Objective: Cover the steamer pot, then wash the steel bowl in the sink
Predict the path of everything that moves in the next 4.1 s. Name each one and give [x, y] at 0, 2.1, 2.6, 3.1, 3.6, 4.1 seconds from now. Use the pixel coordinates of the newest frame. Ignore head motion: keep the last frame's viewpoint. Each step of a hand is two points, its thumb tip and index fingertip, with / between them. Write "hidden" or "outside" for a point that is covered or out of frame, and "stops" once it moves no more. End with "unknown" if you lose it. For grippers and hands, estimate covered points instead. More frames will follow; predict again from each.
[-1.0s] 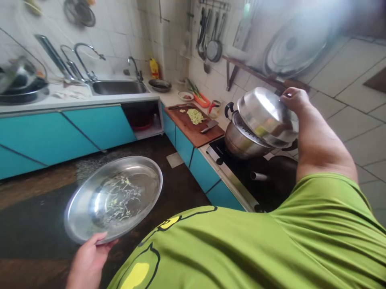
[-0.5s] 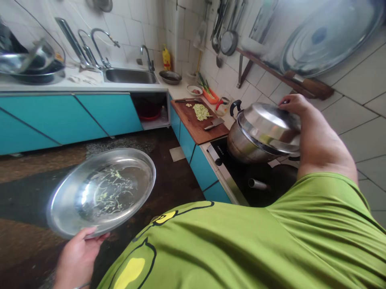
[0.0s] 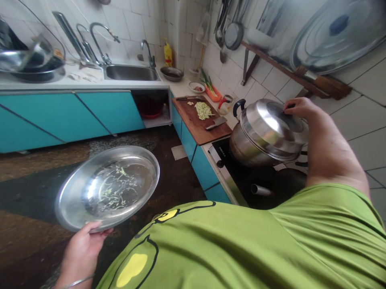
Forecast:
steel steamer lid: [274, 127] [260, 122] [260, 122] hidden hidden hidden
wide steel bowl: [108, 189] [79, 163] [80, 166] [81, 150] [105, 103] [117, 79]
black stove knob: [220, 164] hidden hidden [213, 163] hidden hidden
left hand: [105, 222]/[102, 214] [59, 193]/[56, 189] [59, 192]/[57, 190] [57, 171]/[56, 173] [92, 117]/[92, 119] [102, 86]/[102, 87]

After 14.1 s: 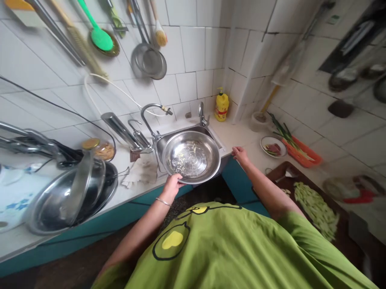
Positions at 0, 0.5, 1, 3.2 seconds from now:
wide steel bowl: [191, 157] [193, 143] [201, 138] [181, 140]
yellow dish soap bottle: [221, 106] [223, 102] [224, 110] [229, 117]
left hand: [182, 177]/[181, 173] [186, 158]/[185, 155] [192, 151]/[191, 149] [178, 157]/[177, 154]
right hand: [232, 147]/[232, 149] [223, 102]/[227, 98] [229, 107]/[228, 103] unknown

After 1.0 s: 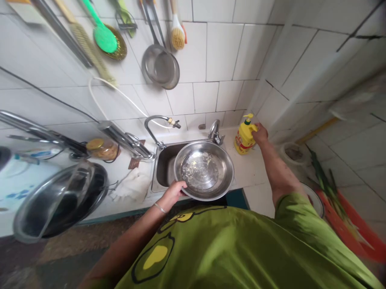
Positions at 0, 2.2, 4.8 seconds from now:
wide steel bowl: [204, 170] [180, 167] [198, 159]
yellow dish soap bottle: [245, 136] [249, 145] [249, 145]
left hand: [186, 187]/[187, 183] [168, 191]/[169, 184] [186, 173]/[185, 169]

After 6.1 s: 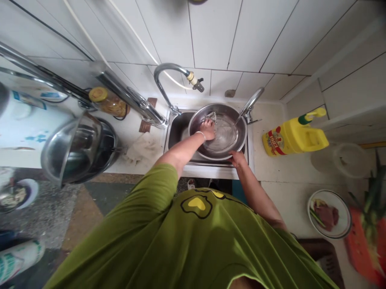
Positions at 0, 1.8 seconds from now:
gray scouring cloth: [209, 119] [225, 148]
left hand: [215, 134]/[215, 123] [223, 153]/[222, 152]

